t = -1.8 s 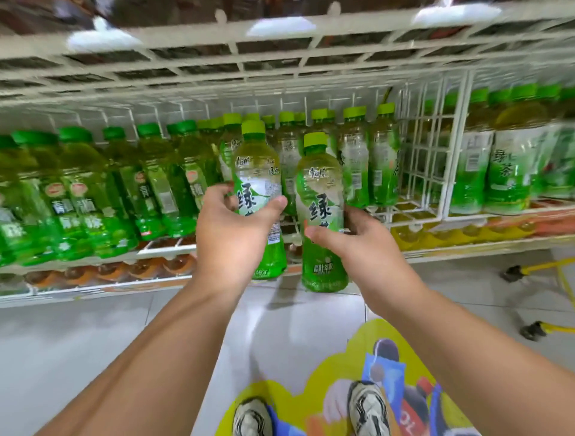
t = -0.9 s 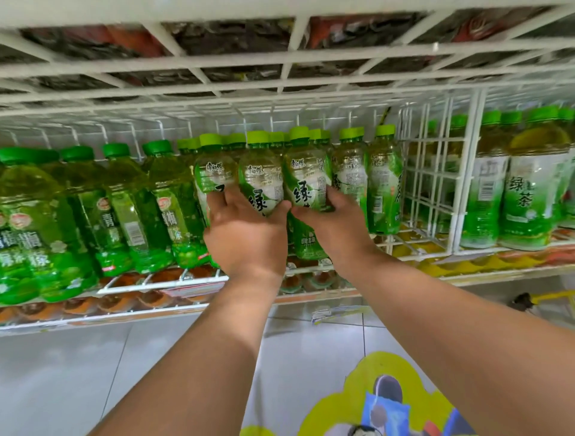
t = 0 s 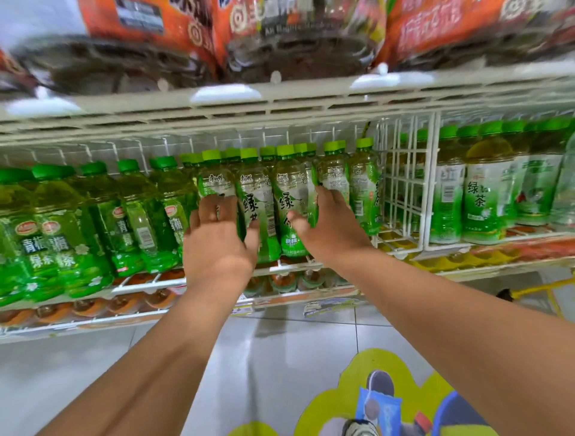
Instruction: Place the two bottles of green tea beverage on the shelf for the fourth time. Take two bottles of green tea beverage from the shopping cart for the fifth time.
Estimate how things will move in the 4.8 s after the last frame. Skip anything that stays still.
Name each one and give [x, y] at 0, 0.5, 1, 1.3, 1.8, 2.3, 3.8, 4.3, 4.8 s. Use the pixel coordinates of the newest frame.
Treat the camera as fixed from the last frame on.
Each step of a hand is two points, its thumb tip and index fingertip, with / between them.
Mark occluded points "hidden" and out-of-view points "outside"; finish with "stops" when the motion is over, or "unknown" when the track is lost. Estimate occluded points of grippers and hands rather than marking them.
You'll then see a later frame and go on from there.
left hand: [253, 222]/[233, 201] [240, 242]/[198, 180] unknown
right hand: [288, 209]/[316, 182] [307, 233]/[341, 157] unknown

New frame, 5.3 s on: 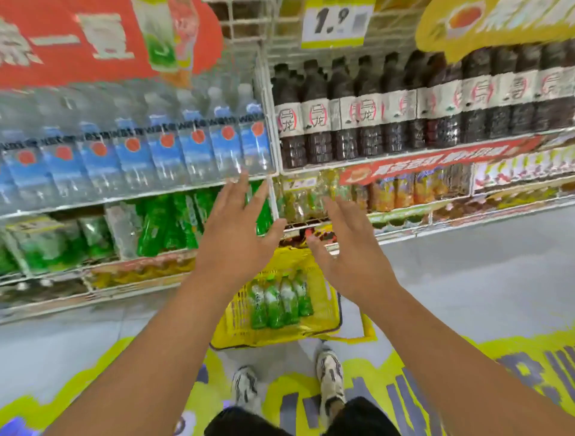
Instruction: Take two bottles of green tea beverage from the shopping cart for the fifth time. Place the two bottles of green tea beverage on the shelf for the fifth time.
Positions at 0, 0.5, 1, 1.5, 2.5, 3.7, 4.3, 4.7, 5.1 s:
green tea bottle: [258, 304] [258, 304] [258, 304] [258, 304] [253, 303] [260, 243] [224, 56] outside hidden
green tea bottle: [274, 302] [274, 302] [274, 302] [274, 302] [270, 305] [339, 234] [427, 69] outside outside
left hand: [282, 219]/[264, 182] [274, 264]/[256, 242] [266, 287]/[254, 270] [262, 300]/[250, 285] [260, 305]/[251, 306] [275, 248]/[241, 230] [271, 45]/[202, 37] outside unknown
right hand: [308, 236]/[326, 199] [291, 261]/[300, 234] [274, 287]/[281, 267] [266, 299]/[276, 283] [263, 308]/[278, 298] [328, 236]/[337, 218] [408, 71]/[424, 32] outside unknown

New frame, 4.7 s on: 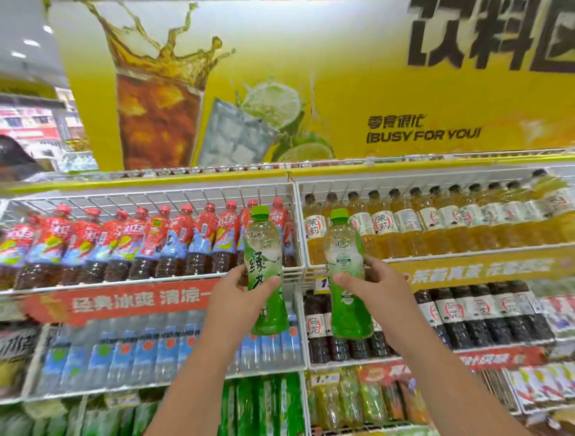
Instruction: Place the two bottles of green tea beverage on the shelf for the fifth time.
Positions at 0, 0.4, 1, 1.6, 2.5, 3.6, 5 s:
green tea bottle: [264, 270] [256, 274] outside hidden outside outside outside
green tea bottle: [346, 273] [336, 266] [139, 334] outside outside outside outside
left hand: [278, 275]/[264, 269] [270, 281]/[258, 278] outside outside outside outside outside
right hand: [334, 273]/[347, 254] [325, 267]/[332, 244] [125, 340]/[141, 314] outside outside outside outside

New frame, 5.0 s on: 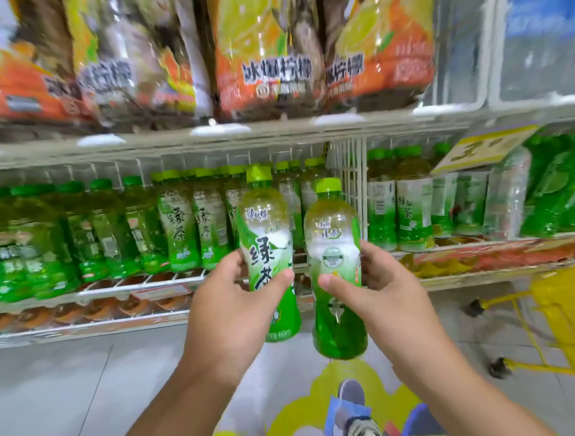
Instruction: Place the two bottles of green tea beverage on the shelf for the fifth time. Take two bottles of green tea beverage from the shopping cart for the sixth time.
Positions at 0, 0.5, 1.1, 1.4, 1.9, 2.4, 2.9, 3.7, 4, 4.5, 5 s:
green tea bottle: [268, 254] [267, 213] [277, 204] [276, 209] [274, 211] [272, 213] hidden hidden hidden hidden hidden
green tea bottle: [335, 269] [325, 214] [311, 205] [307, 206] [305, 207] [310, 207] hidden hidden hidden hidden hidden
left hand: [291, 270]/[279, 262] [283, 218]/[268, 232] [289, 214]/[265, 214] [290, 219]/[269, 225] [281, 222]/[261, 227] [264, 246]/[240, 198] unknown
right hand: [321, 285]/[334, 252] [314, 219]/[326, 213] [295, 209]/[309, 197] [292, 212]/[313, 193] [302, 214]/[322, 200] [299, 241]/[321, 195] unknown

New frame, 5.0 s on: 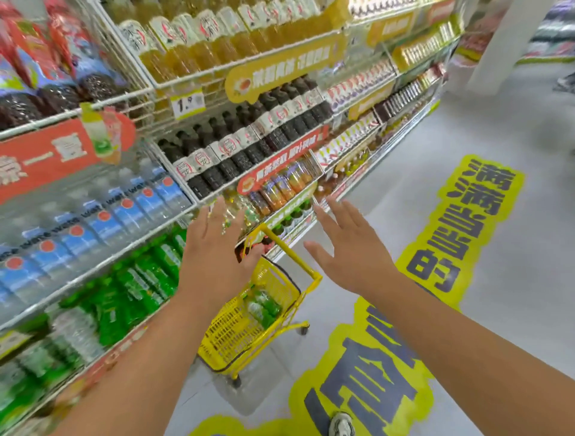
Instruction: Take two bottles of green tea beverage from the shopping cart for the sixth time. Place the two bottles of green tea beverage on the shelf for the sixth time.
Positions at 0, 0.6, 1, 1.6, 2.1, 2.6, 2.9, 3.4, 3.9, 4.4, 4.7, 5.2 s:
green tea bottle: [258, 311] [258, 311] [258, 311] [258, 311] [258, 311] [255, 312] [247, 313] [233, 286] [231, 230] [223, 159] [224, 145] [181, 170]
green tea bottle: [268, 302] [268, 302] [268, 302] [268, 302] [268, 302] [263, 302] [262, 303] [254, 271] [264, 207] [266, 135] [261, 118] [230, 131]
left hand: [260, 244]/[240, 211] [234, 228]/[207, 212] [239, 250]/[216, 241] [256, 296]/[238, 290] [261, 303]/[244, 303] [261, 308]/[250, 316] [254, 309]/[242, 315] [241, 283]/[227, 286] [243, 223]/[218, 230] [233, 146]/[195, 159] [234, 132]/[192, 144] [194, 157]/[160, 170]
right hand: [308, 239]/[317, 204] [267, 216]/[266, 198] [256, 235]/[252, 220] [259, 288]/[253, 277] [260, 301]/[259, 289] [259, 305]/[264, 297] [257, 307]/[261, 304] [252, 275]/[252, 269] [258, 205]/[256, 204] [263, 131]/[257, 130] [258, 110]/[249, 113] [227, 128]/[218, 128]

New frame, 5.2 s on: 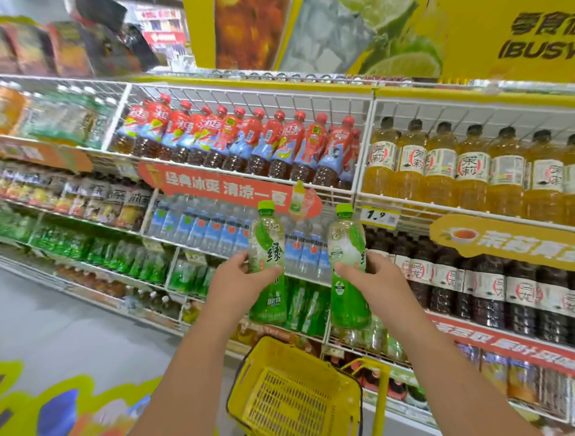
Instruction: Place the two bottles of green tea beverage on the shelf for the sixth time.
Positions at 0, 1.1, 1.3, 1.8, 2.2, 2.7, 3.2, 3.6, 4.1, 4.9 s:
green tea bottle: [268, 263] outside outside outside outside [17, 196] [47, 230] [74, 246] [108, 251] [129, 252]
green tea bottle: [348, 266] [62, 213] [41, 197] outside [23, 177] [48, 204] [59, 238] [90, 260] [133, 263] [156, 259]
left hand: [281, 262]/[263, 251] [5, 231]/[2, 226] outside outside outside/[13, 181] [37, 213]/[42, 208] [60, 245]/[67, 239] [86, 259]/[88, 252] [121, 259]/[120, 253] [140, 260]/[138, 256]
right hand: [338, 263]/[340, 256] [68, 217]/[81, 216] [40, 200]/[60, 200] outside/[47, 182] [32, 179]/[61, 184] [56, 214]/[73, 216] [67, 249]/[78, 248] [96, 271]/[103, 268] [141, 267]/[146, 269] [159, 262]/[174, 259]

